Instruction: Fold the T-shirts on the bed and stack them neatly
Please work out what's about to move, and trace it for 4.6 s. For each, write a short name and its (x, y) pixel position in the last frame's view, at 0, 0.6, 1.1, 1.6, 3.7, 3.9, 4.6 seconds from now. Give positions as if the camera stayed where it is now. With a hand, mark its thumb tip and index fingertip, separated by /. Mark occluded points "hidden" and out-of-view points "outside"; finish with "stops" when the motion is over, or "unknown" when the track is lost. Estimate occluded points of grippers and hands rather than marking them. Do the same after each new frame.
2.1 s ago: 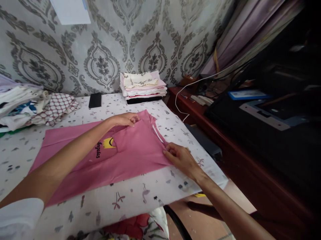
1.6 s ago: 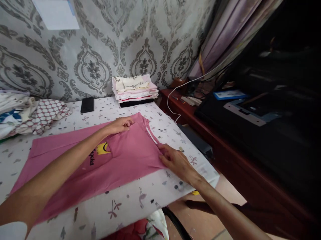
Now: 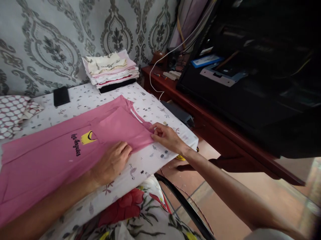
pink T-shirt: (80, 152) (80, 151) (78, 150) (85, 148) (53, 164) (60, 160) (55, 163)
left hand: (130, 153)/(130, 157) (143, 166)/(146, 146) (114, 152)/(118, 136) (93, 116)/(97, 115) unknown
right hand: (152, 135)/(148, 131) (145, 137)/(138, 131) (142, 131)/(140, 124) (132, 122)/(136, 116) (63, 169)/(49, 162) (58, 178)/(49, 170) (83, 154)/(79, 145)

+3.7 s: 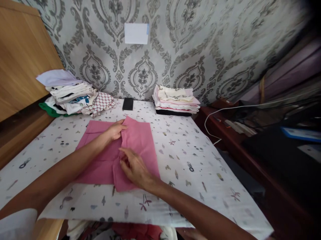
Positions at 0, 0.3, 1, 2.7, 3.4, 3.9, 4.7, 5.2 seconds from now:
pink T-shirt: (118, 153) (117, 151) (117, 153) (90, 150) (92, 146) (95, 148) (93, 153) (90, 150)
right hand: (122, 162)/(116, 150) (116, 166)/(112, 155) (140, 159)/(137, 149) (74, 151)/(76, 143) (68, 186)/(64, 178) (64, 212)/(60, 182) (104, 163)/(114, 144) (103, 172)/(104, 167)

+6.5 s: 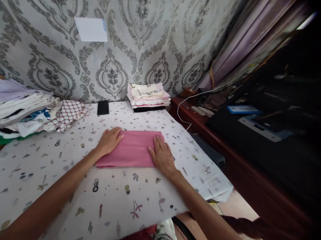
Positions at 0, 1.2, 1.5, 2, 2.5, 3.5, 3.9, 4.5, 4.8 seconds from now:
pink T-shirt: (133, 149) (134, 150) (138, 147) (153, 81) (153, 89) stops
lavender Adidas T-shirt: (13, 89) (13, 89) (13, 89) (13, 89) (13, 89) (15, 82) (16, 79) (120, 149) (122, 145)
left hand: (123, 136)/(123, 130) (114, 145)/(113, 142) (116, 139)/(116, 135) (139, 83)/(137, 78) (128, 101)/(125, 100) unknown
right hand: (149, 147)/(154, 137) (157, 144)/(162, 145) (165, 139)/(165, 137) (172, 79)/(172, 76) (142, 93)/(142, 91) unknown

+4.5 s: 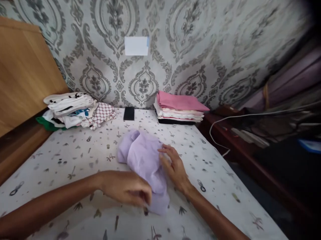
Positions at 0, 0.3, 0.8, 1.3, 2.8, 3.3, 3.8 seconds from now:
lavender Adidas T-shirt: (143, 160) (142, 154) (145, 160) (146, 166) (166, 106) (129, 170) (129, 173)
left hand: (150, 210)/(148, 214) (124, 143)/(123, 141) (117, 143)/(120, 134) (142, 170)/(139, 161) (50, 121)/(50, 109) (103, 143)/(103, 142) (100, 159)/(101, 159)
right hand: (161, 153)/(157, 151) (132, 171)/(131, 156) (185, 149)/(189, 155) (185, 191)/(180, 179) unknown

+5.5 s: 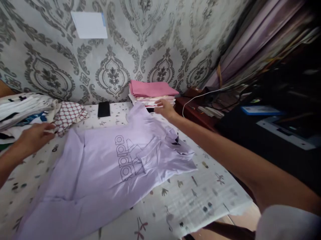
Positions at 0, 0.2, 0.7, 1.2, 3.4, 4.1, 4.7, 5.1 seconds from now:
lavender Adidas T-shirt: (110, 163) (111, 163) (115, 166) (124, 172) (122, 165) (121, 166) (114, 164) (115, 168)
left hand: (56, 132)/(55, 131) (67, 147)/(69, 142) (62, 194)/(70, 180) (38, 209)/(23, 213) (51, 129)/(43, 126) (66, 131)/(64, 123) (63, 134)/(64, 130) (61, 135)/(59, 130)
right hand: (154, 109)/(154, 106) (153, 137)/(152, 135) (170, 160)/(167, 160) (201, 195)/(189, 191) unknown

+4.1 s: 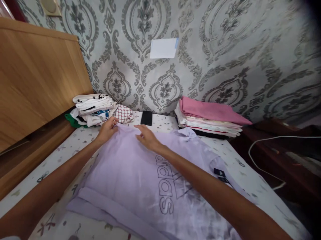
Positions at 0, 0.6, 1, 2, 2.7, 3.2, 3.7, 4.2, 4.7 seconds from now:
lavender Adidas T-shirt: (155, 183) (153, 179) (152, 184) (153, 180) (158, 186) (152, 200) (157, 195) (155, 195) (155, 185)
left hand: (118, 129)/(118, 122) (119, 132)/(119, 128) (117, 132)/(116, 127) (94, 155)/(94, 152) unknown
right hand: (138, 135)/(134, 127) (122, 131)/(122, 131) (120, 132)/(118, 128) (119, 133)/(116, 128) (140, 234)/(119, 218) outside outside outside outside/(154, 236)

